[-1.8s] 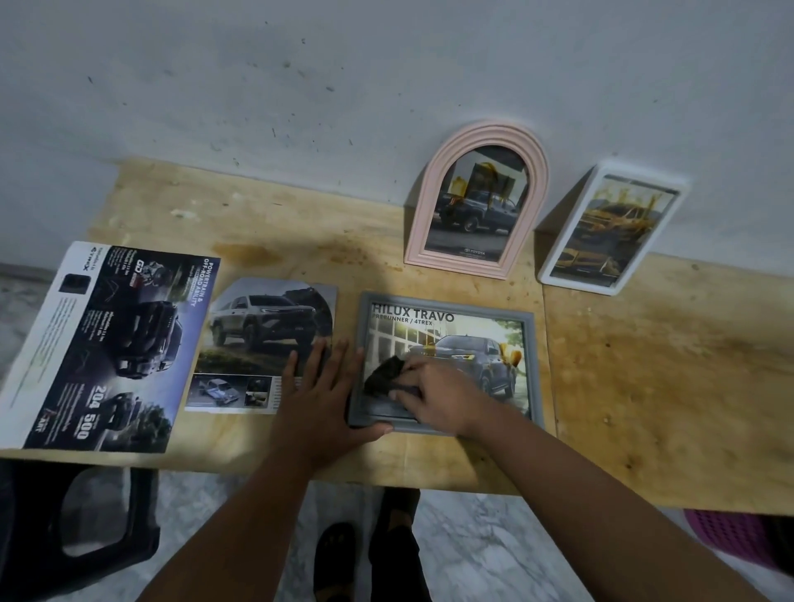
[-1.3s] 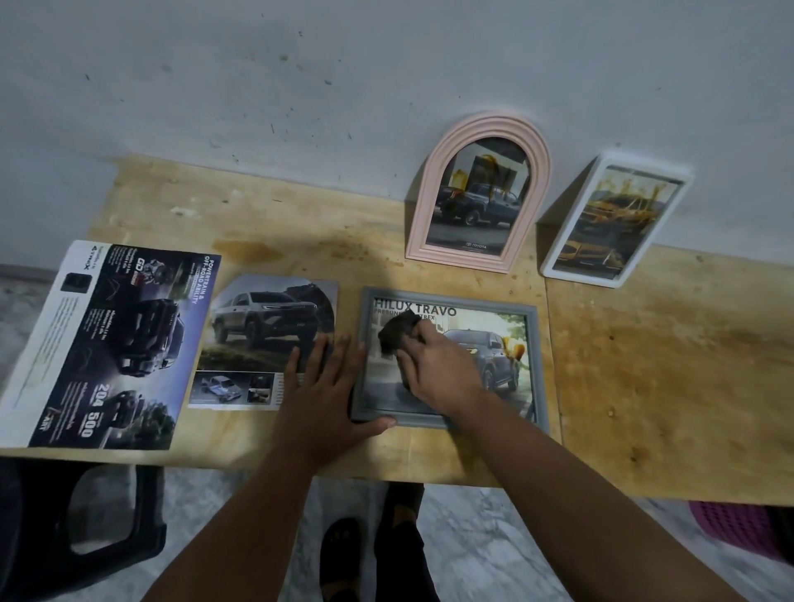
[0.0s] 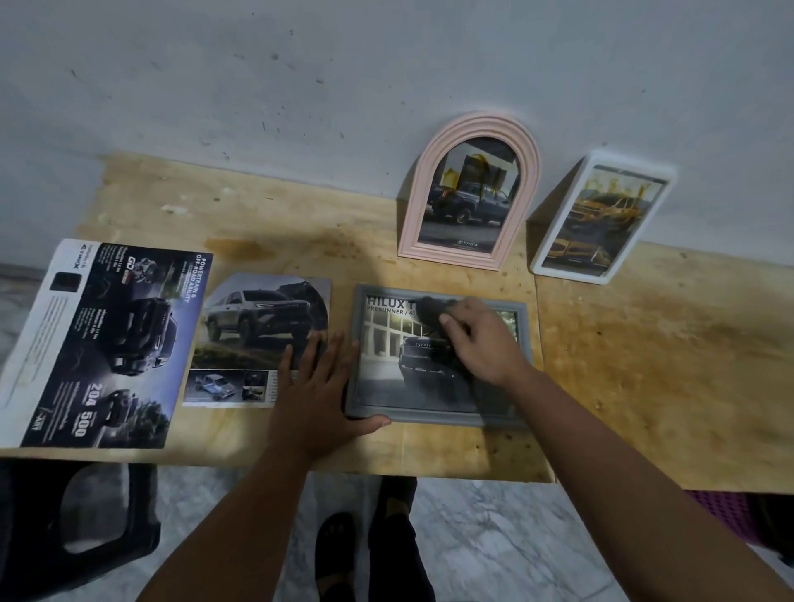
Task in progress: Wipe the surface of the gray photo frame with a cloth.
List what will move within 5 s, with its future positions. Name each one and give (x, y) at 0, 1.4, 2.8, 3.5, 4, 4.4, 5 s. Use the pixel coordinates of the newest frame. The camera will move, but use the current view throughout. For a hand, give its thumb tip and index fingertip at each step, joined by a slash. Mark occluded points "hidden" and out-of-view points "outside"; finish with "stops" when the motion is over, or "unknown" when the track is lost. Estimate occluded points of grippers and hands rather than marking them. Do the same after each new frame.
dark wiping cloth: (433, 314) (388, 320) (460, 307) (454, 331) (452, 333) (446, 330) (420, 370)
right hand: (446, 318)/(439, 324) (396, 331)/(394, 326) (464, 319)/(461, 315) (475, 321)/(463, 327) (460, 345)/(473, 319) (463, 343)/(470, 318) (438, 402)/(432, 371)

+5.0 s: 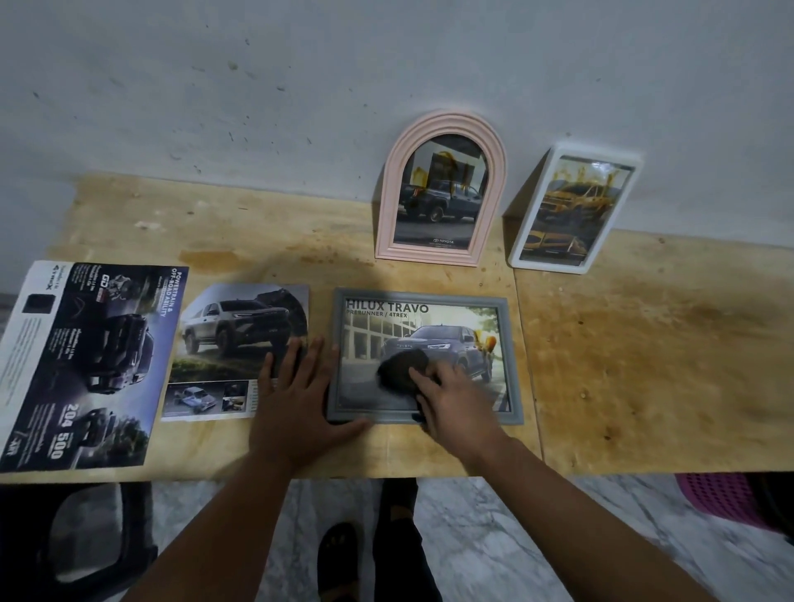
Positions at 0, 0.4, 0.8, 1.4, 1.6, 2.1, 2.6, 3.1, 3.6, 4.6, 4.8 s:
dark wiping cloth: (403, 371) (434, 319) (423, 353) (446, 376) (475, 322) (471, 388) (479, 350) (383, 390) (448, 314) (348, 347) (344, 403)
right hand: (423, 402)/(415, 371) (443, 348)/(448, 321) (444, 368)/(434, 341) (460, 382)/(447, 366) (480, 340)/(486, 319) (477, 399)/(480, 402) (489, 369)/(492, 352) (394, 412)/(394, 393) (448, 343)/(458, 318) (365, 385)/(361, 353) (371, 413)/(356, 395)

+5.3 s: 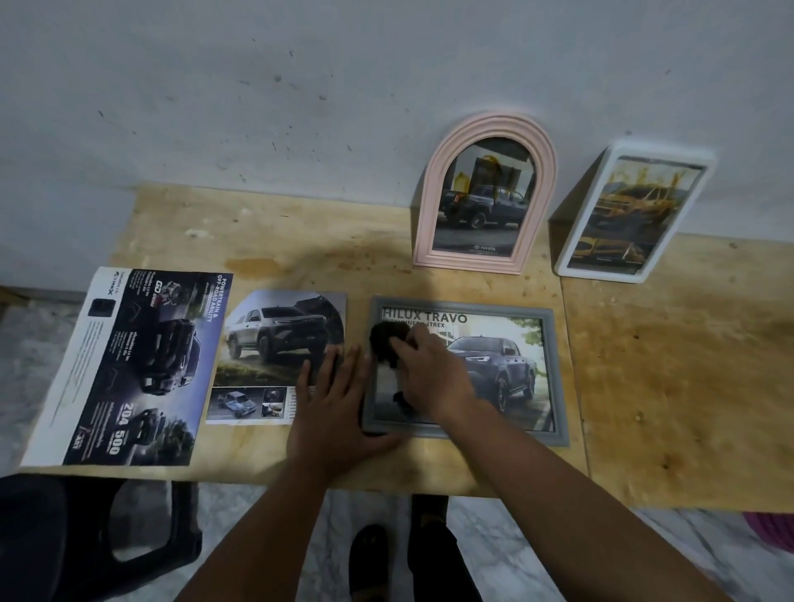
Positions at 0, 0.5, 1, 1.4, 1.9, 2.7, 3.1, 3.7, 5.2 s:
dark wiping cloth: (388, 340) (476, 336) (457, 403) (475, 377) (396, 398) (385, 382) (385, 366) (613, 406) (631, 393)
gray rectangular photo frame: (465, 371) (465, 371) (465, 371) (465, 371) (465, 371) (465, 371) (465, 371) (465, 371) (404, 343)
left hand: (403, 433)/(365, 355) (403, 431)/(363, 353) (403, 431)/(363, 352) (403, 431)/(364, 354) (404, 433)/(365, 357) (404, 430)/(368, 356) (402, 431)/(366, 355) (419, 431)/(366, 347) (327, 289)/(322, 323)
right hand: (400, 373)/(396, 339) (496, 352)/(484, 328) (473, 433)/(466, 409) (497, 394)/(482, 372) (425, 410)/(407, 388) (410, 404)/(395, 379) (412, 401)/(396, 368) (620, 411)/(606, 400) (484, 353)/(503, 350)

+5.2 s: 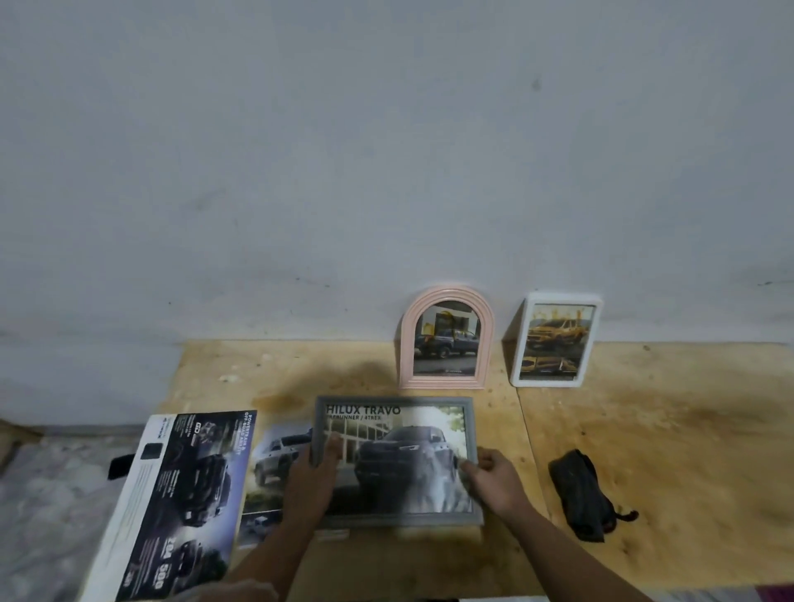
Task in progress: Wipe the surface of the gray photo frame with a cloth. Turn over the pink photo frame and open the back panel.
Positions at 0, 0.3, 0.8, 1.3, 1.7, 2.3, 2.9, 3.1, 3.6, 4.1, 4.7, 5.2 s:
gray rectangular photo frame: (396, 460) (338, 390) (317, 336) stops
pink arched photo frame: (445, 338) (445, 338) (445, 338) (445, 338) (445, 338) (447, 340) (462, 354) (479, 370) (492, 379) (479, 477) (466, 485) (462, 485)
brown arched back panel: hidden hidden hidden hidden hidden hidden hidden hidden hidden (472, 473) (460, 483) (457, 484)
dark truck photo with white back: (445, 339) (445, 339) (445, 339) (445, 339) (445, 339) (447, 341) (462, 355) (479, 370) (496, 385) hidden hidden hidden
left hand: (336, 428)/(331, 450) (273, 363)/(273, 382) (260, 307)/(268, 334) (271, 324)/(257, 338) (382, 347)/(381, 345) (428, 345)/(406, 328) (442, 351)/(415, 339) (444, 369)/(420, 355) (451, 408)/(455, 405) (453, 530)/(455, 501) (434, 554)/(407, 488) (430, 545)/(403, 481)
right hand: (457, 465)/(473, 459) (400, 404)/(413, 398) (368, 340)/(388, 335) (363, 348)/(385, 339) (463, 366)/(460, 361) (491, 341)/(493, 326) (505, 355)/(502, 347) (529, 370)/(522, 363) (554, 375)/(533, 379) (543, 458)/(530, 460) (528, 490)/(518, 487) (515, 485)/(522, 487)

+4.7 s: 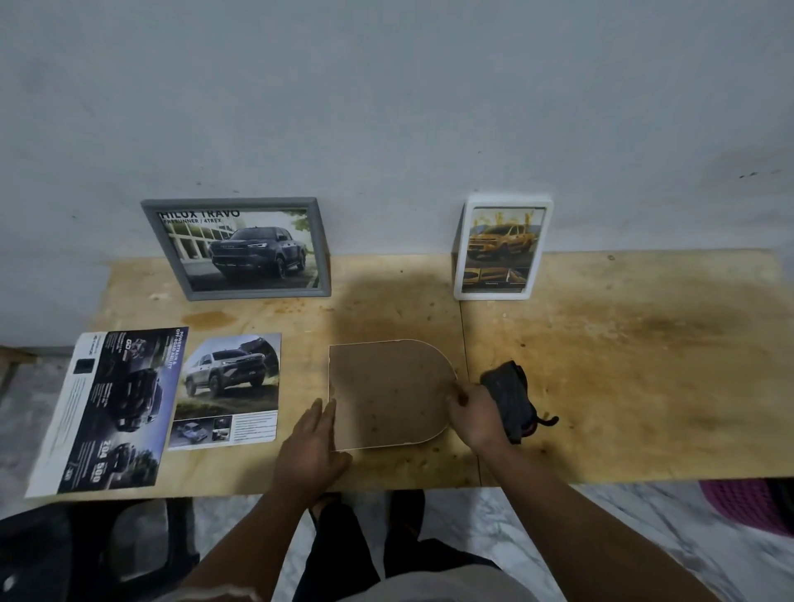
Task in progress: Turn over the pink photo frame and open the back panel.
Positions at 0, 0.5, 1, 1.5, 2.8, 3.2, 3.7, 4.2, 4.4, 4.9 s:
pink arched photo frame: (391, 395) (387, 395) (390, 405) (392, 407) (390, 409) (393, 409) (392, 411) (394, 409) (394, 410) (387, 409)
brown arched back panel: (391, 393) (389, 393) (392, 403) (398, 403) (393, 295) stops
left hand: (350, 455)/(329, 398) (347, 447)/(326, 391) (351, 455)/(328, 400) (350, 456)/(331, 404) (348, 451)/(327, 406) (346, 452)/(329, 408) (349, 454)/(333, 419) (346, 452)/(333, 422) (346, 453)/(332, 419) (354, 416)/(344, 402)
right hand: (448, 399)/(443, 396) (439, 394)/(446, 396) (443, 403)/(450, 407) (457, 397)/(455, 405) (422, 402)/(435, 386) (402, 428)/(444, 381) (431, 415)/(448, 385) (409, 420)/(445, 375) (409, 423)/(440, 382) (446, 397)/(444, 364)

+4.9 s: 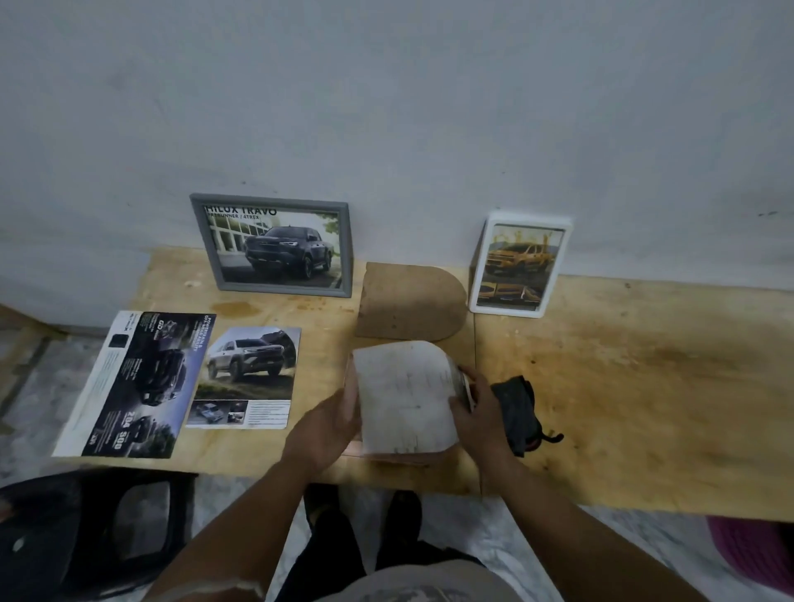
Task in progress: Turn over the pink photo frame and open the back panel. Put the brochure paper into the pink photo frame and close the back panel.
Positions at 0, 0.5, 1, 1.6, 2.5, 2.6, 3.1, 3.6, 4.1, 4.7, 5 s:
dark truck photo with white back: (406, 398) (331, 362) (172, 363) (119, 382) (142, 381) (141, 382) (143, 384) (149, 383) (133, 386) stops
arch-cut silver truck brochure: (244, 377) (244, 377) (244, 377) (244, 377) (244, 377) (244, 377) (239, 379) (237, 378) (242, 386) (337, 369) (390, 405)
left hand: (365, 409)/(356, 396) (288, 383)/(287, 373) (129, 401)/(132, 398) (100, 430)/(88, 458) (120, 414)/(87, 386) (113, 410)/(80, 386) (105, 418)/(91, 400) (108, 421)/(99, 402) (112, 395)/(104, 382) (284, 359)/(291, 360) (350, 392)/(353, 390)
right hand: (455, 400)/(456, 368) (372, 344)/(371, 334) (205, 320)/(206, 311) (175, 335)/(177, 316) (223, 387)/(244, 324) (226, 390)/(244, 326) (225, 391)/(240, 320) (229, 390)/(236, 317) (267, 340)/(261, 337) (394, 374)/(390, 360) (445, 418)/(451, 406)

